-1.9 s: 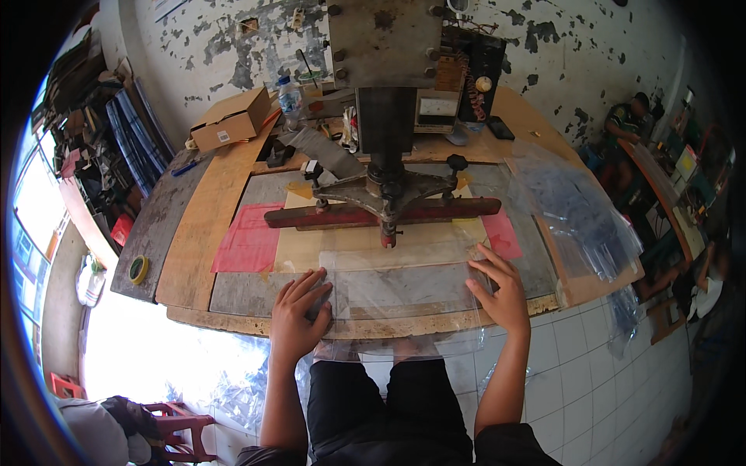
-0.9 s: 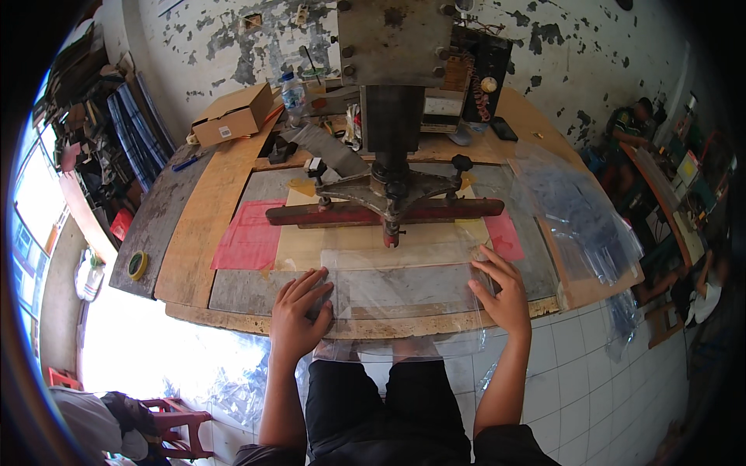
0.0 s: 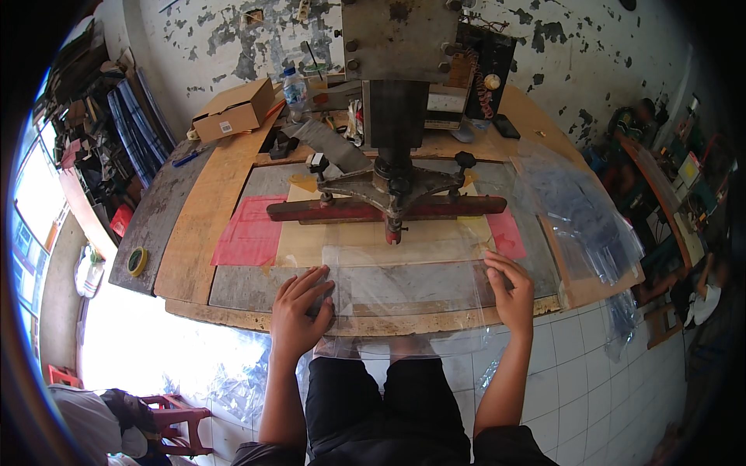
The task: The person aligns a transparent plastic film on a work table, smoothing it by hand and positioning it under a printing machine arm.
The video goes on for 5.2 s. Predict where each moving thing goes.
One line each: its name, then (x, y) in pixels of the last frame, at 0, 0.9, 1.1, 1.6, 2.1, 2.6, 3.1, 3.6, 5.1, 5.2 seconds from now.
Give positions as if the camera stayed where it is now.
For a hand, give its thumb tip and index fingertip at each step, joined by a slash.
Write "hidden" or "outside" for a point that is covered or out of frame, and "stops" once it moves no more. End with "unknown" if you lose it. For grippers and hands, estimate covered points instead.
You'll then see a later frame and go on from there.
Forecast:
transparent plastic film: (403, 301) (403, 300) (403, 300) (403, 300) (403, 300) (409, 297) (409, 295) (413, 287) (390, 316) (389, 316)

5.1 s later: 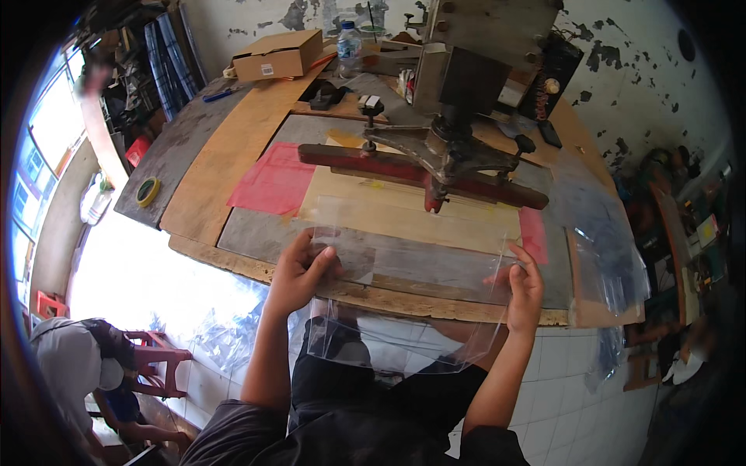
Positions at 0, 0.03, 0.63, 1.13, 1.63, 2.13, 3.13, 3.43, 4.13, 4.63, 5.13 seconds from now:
transparent plastic film: (410, 291) (410, 291) (406, 294) (405, 294) (404, 299) (409, 307) (406, 305) (406, 308) (424, 347) (418, 362) (396, 372)
left hand: (330, 249)/(331, 235) (330, 249)/(331, 235) (329, 250)/(335, 239) (326, 249)/(334, 252) (323, 259)/(323, 223) (310, 293)/(324, 279) (316, 254)/(329, 257) (320, 259)/(331, 263) (389, 383)/(380, 348) (412, 370)/(401, 359) (406, 361)/(410, 331)
right hand: (512, 266)/(509, 245) (513, 266)/(509, 245) (513, 266)/(504, 249) (515, 265)/(501, 257) (513, 285)/(510, 255) (508, 316)/(499, 296) (496, 287)/(501, 263) (494, 284)/(506, 260) (438, 364)/(460, 329) (431, 373)/(439, 345) (424, 375)/(432, 355)

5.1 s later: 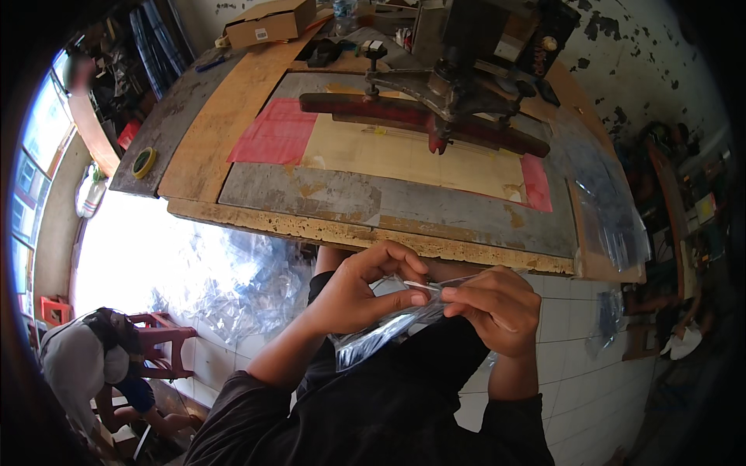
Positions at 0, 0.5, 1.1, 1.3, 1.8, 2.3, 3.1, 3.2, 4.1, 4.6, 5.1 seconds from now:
transparent plastic film: (410, 312) (409, 318) (404, 323) (404, 328) (405, 335) (405, 328) (406, 320) (409, 316) (432, 304) (431, 304) (434, 292)
left hand: (419, 300)/(421, 269) (421, 304)/(422, 283) (432, 306)/(431, 291) (432, 311)/(432, 300) (430, 316)/(431, 308) (433, 311)/(434, 296) (420, 297)/(421, 290) (421, 295)/(422, 289) (423, 297)/(422, 285) (425, 295)/(420, 273) (409, 296)/(406, 285)
right hand: (439, 314)/(448, 289) (434, 313)/(447, 271) (436, 315)/(440, 283) (441, 318)/(446, 289) (442, 312)/(453, 296) (441, 317)/(441, 307) (451, 312)/(452, 303) (451, 308)/(449, 297) (457, 293)/(463, 280) (443, 295)/(447, 270) (467, 278)/(469, 259)

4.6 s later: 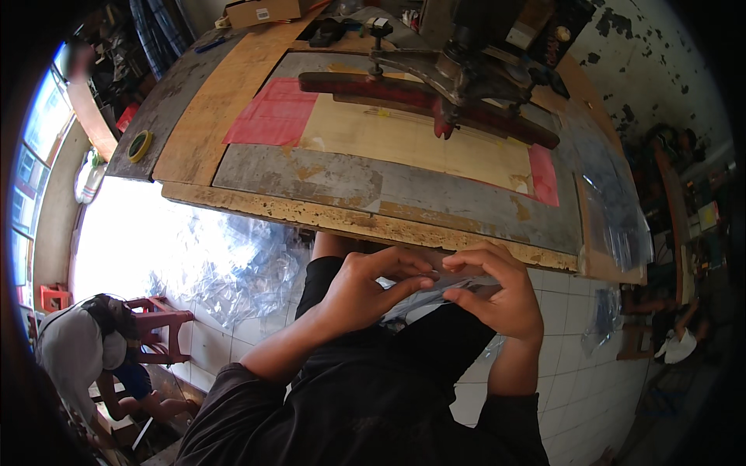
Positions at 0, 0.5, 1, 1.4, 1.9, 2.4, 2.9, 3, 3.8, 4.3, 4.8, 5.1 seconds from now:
transparent plastic film: (431, 297) (435, 285) (435, 283) (420, 286) (420, 246) (421, 240) (420, 239) (420, 239) (422, 241) (425, 247) (426, 257) (427, 254)
left hand: (425, 287)/(421, 264) (409, 288)/(406, 275) (386, 283)/(386, 252) (359, 267)/(357, 243) (358, 182)/(362, 185) (355, 179)/(356, 156) (358, 182)/(352, 151) (358, 181)/(351, 149) (361, 180)/(360, 174) (361, 190)/(353, 156) (360, 189)/(364, 170) (362, 192)/(367, 186)
right hand: (445, 289)/(450, 262) (470, 272)/(473, 251) (490, 261)/(490, 248) (510, 245)/(509, 234) (510, 214)/(513, 195) (513, 212)/(514, 195) (514, 213)/(515, 195) (514, 213)/(515, 196) (513, 215)/(518, 198) (502, 216)/(512, 202) (512, 221)/(515, 213) (519, 222)/(512, 217)

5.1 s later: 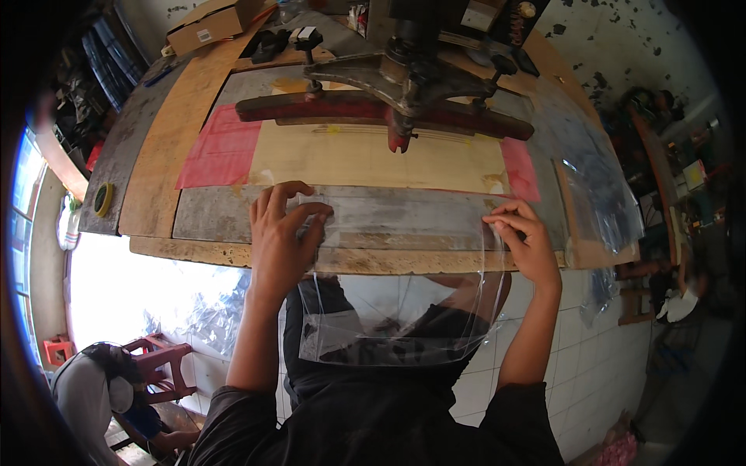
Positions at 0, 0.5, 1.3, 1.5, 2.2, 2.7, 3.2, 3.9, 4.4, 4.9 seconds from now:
transparent plastic film: (400, 277) (401, 282) (406, 277) (404, 283) (404, 280) (406, 274) (403, 275) (394, 271) (394, 260) (394, 259)
right hand: (497, 225)/(488, 220) (501, 233)/(488, 221) (507, 238)/(505, 225) (504, 238)/(501, 227) (505, 252)/(496, 229) (500, 258)/(519, 216) (486, 264)/(504, 228) (436, 253)/(455, 208) (420, 254)/(435, 211) (403, 257)/(409, 214)

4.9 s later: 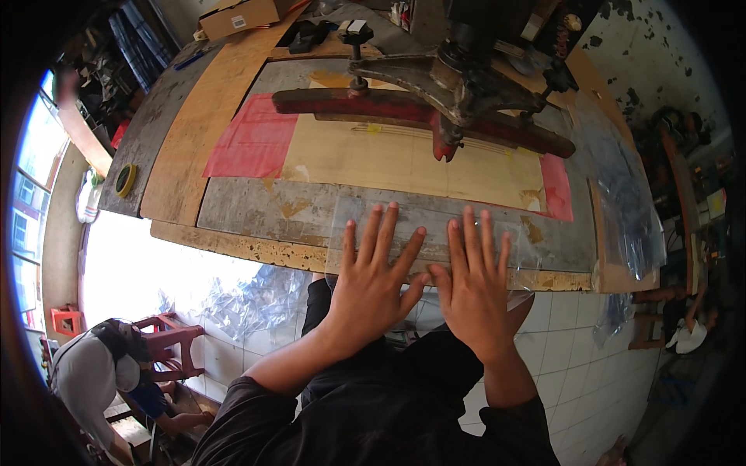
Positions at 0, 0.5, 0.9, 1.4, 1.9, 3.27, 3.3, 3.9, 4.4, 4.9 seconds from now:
transparent plastic film: (427, 268) (423, 266) (421, 267) (430, 274) (430, 270) (465, 344) (465, 343) (457, 341) (439, 335) (427, 345)
left hand: (424, 277)/(420, 228) (416, 280)/(422, 227) (419, 282)/(422, 229) (412, 282)/(419, 229) (412, 283)/(413, 229) (434, 349)/(436, 343) (433, 349)/(436, 343) (439, 355)/(438, 341) (406, 332)/(404, 325) (422, 339)/(415, 336)
right hand: (435, 266)/(446, 223) (426, 265)/(437, 221) (424, 273)/(440, 221) (448, 274)/(475, 225) (523, 260)/(539, 253) (453, 354)/(468, 344) (453, 354)/(467, 346) (451, 349)/(468, 336) (460, 337)/(472, 320) (432, 350)/(440, 333)

